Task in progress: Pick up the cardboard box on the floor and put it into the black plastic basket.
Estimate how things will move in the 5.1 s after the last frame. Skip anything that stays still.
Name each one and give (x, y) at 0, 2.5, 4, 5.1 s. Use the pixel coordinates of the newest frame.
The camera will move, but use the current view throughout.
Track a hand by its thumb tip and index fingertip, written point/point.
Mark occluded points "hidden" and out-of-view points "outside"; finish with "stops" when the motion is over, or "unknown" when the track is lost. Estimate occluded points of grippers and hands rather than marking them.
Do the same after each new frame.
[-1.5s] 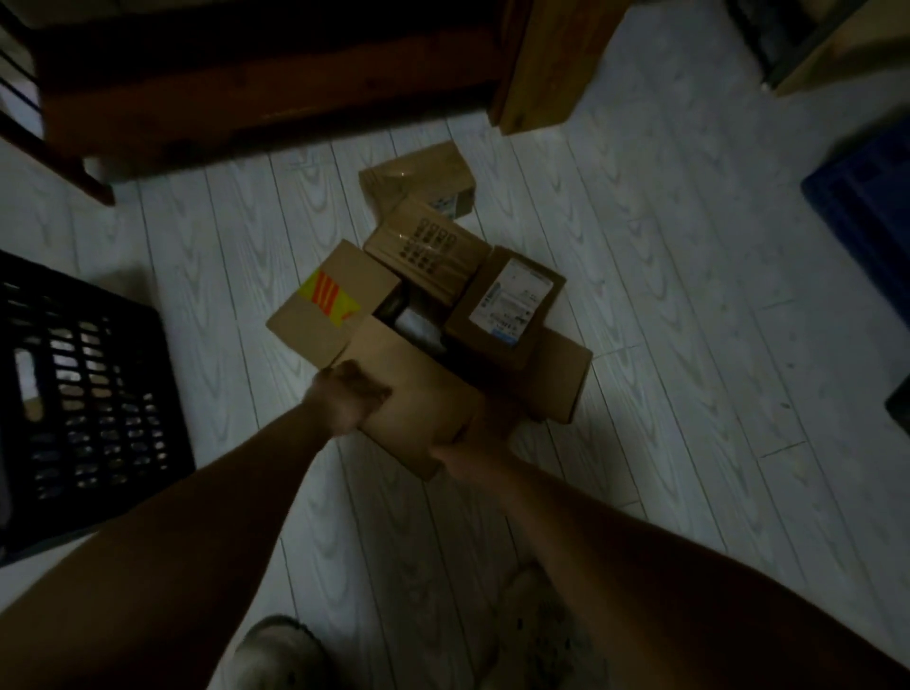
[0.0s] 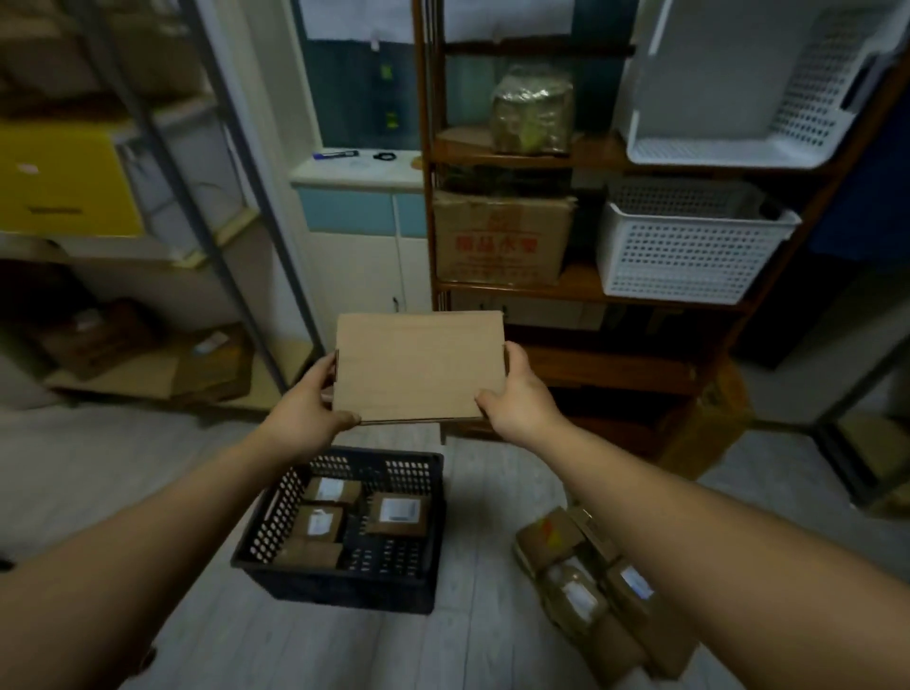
plain flat cardboard box: (419, 366) (389, 549) stops
left hand: (360, 418)/(337, 345) (370, 552)/(372, 546) (605, 518)/(617, 447) (671, 496)/(651, 481)
right hand: (479, 391)/(498, 337) (395, 554)/(399, 561) (821, 657)/(884, 613) (767, 534)/(776, 521)

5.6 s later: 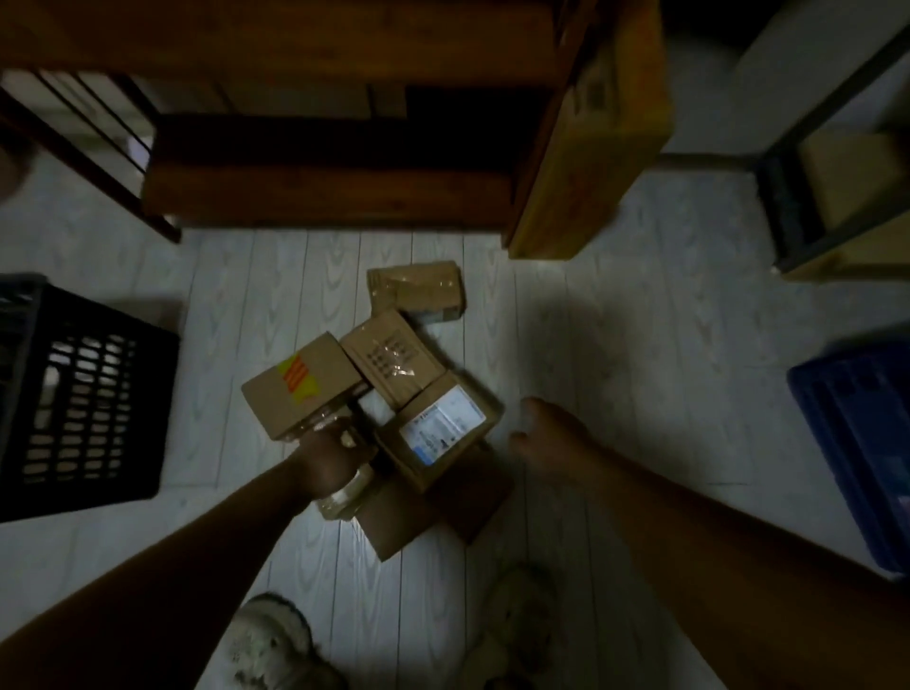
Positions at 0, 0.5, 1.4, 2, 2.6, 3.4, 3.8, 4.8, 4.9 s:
cardboard box with white and blue label: (439, 428) (441, 428) hidden hidden hidden outside outside (27, 365) (27, 365)
left hand: (371, 447)/(380, 437) (409, 436)/(402, 437) unknown
right hand: (508, 430)/(521, 403) (466, 433)/(486, 399) unknown

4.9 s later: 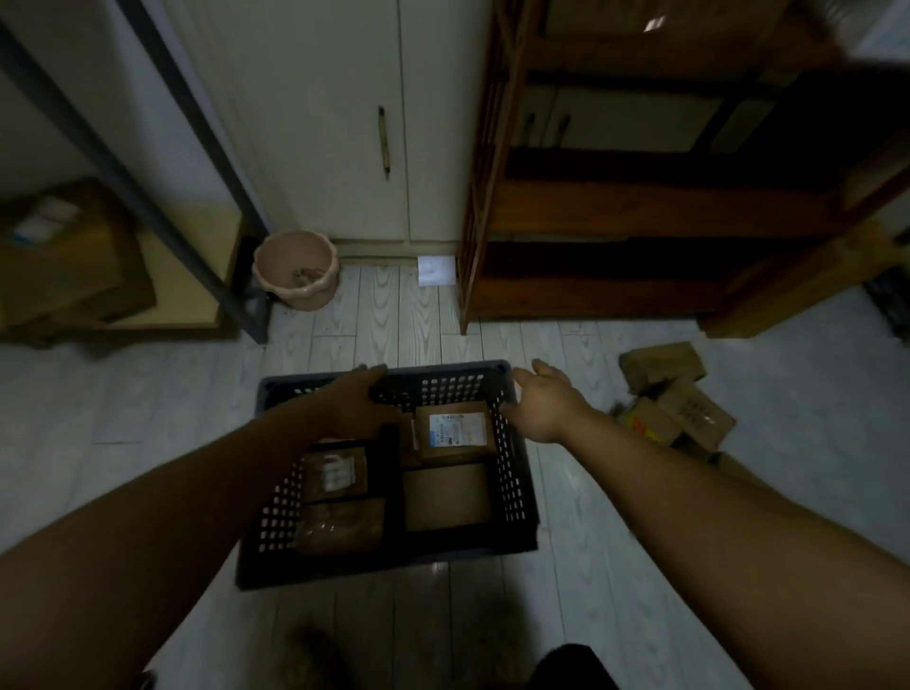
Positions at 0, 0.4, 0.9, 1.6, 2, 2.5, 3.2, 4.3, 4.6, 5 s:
smooth cardboard mailer box: (739, 471) (739, 471) (739, 471) (739, 471) (739, 471) (739, 471) (752, 502) outside outside hidden
left hand: (403, 412)/(388, 372) (561, 366)/(508, 246) unknown
right hand: (498, 404)/(510, 363) (901, 367)/(889, 302) unknown

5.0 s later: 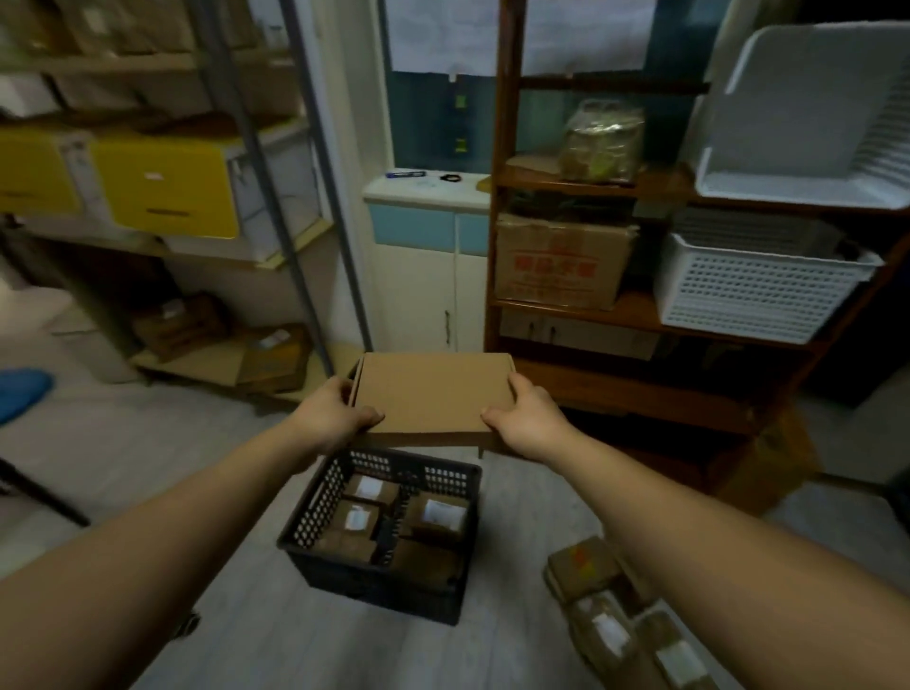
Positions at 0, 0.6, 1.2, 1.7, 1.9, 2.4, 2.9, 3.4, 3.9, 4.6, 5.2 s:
smooth cardboard mailer box: (432, 397) (352, 318) (393, 409) (423, 500) (428, 503) stops
left hand: (386, 413)/(360, 388) (315, 350)/(306, 309) (364, 421)/(363, 394) (399, 512)/(401, 489) (405, 516)/(408, 495) (410, 521)/(413, 495) (389, 448)/(390, 425) (416, 387)/(432, 348) (631, 491)/(656, 423) (710, 552)/(700, 508) (613, 619)/(607, 613)
right hand: (481, 406)/(507, 371) (380, 338)/(411, 307) (401, 429)/(427, 410) (424, 517)/(443, 500) (428, 521)/(449, 504) (440, 528)/(452, 505) (440, 452)/(457, 445) (505, 418)/(548, 410) (815, 633)/(890, 613) (868, 655)/(907, 651) (621, 632)/(639, 628)

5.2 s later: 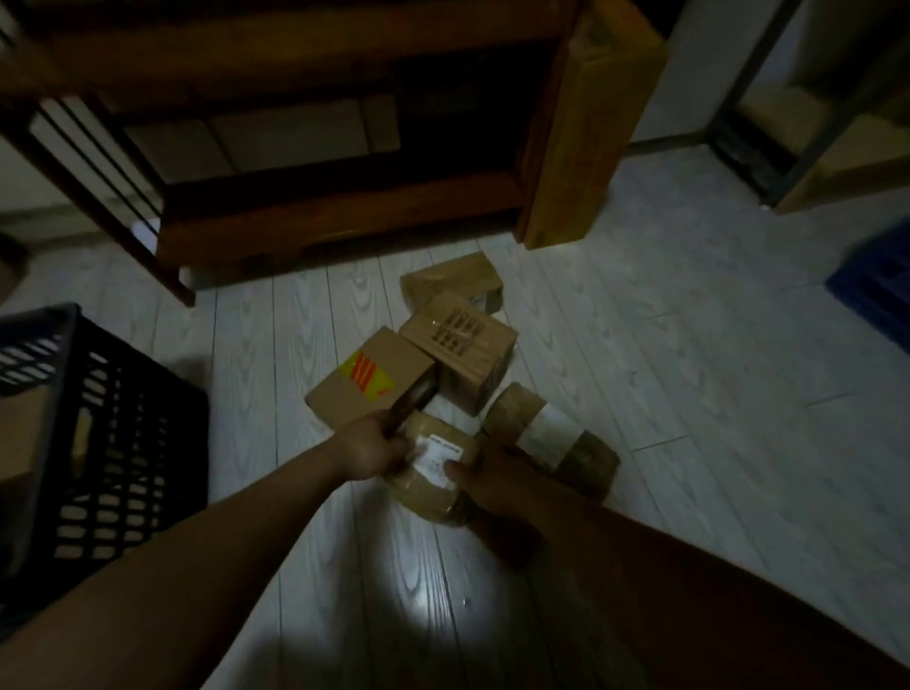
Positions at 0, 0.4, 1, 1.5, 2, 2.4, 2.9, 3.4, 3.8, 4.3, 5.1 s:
small tape-wrapped box with white label: (432, 464) (432, 461) outside hidden hidden hidden hidden outside outside outside outside
left hand: (416, 446)/(409, 439) (406, 475)/(404, 452) unknown
right hand: (431, 462)/(471, 432) (455, 476)/(470, 453) unknown

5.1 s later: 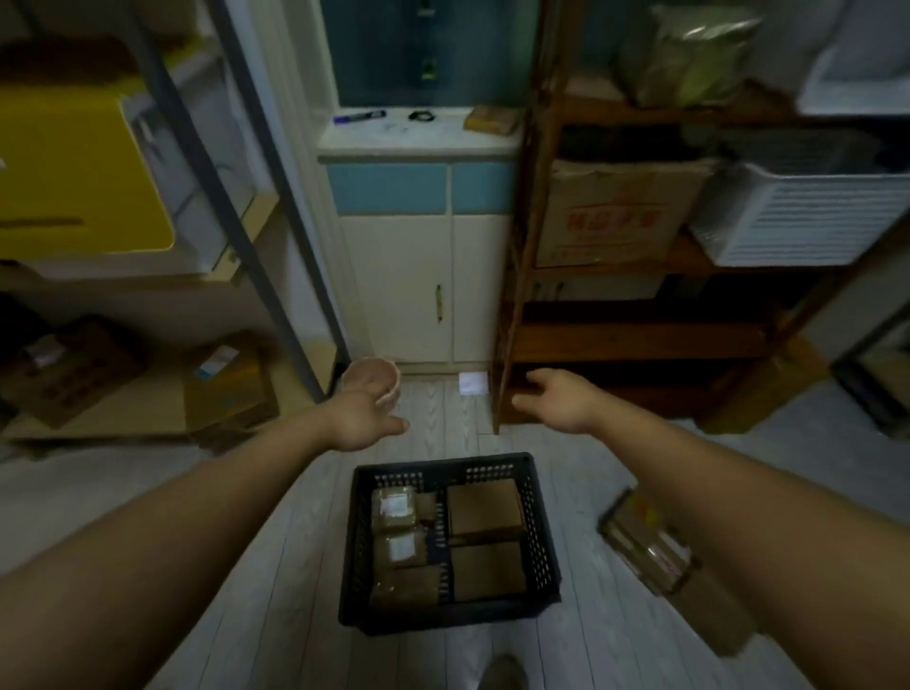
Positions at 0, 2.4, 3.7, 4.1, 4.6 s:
creased flat cardboard box: (711, 612) (722, 610) (890, 429) (592, 477) (450, 429)
left hand: (422, 423)/(392, 375) (709, 599)/(691, 583) (882, 478)/(779, 396) (574, 549)/(492, 448) (426, 476)/(372, 411)
right hand: (510, 396)/(525, 374) (743, 624)/(750, 617) outside (650, 473)/(630, 404) (484, 441)/(500, 371)

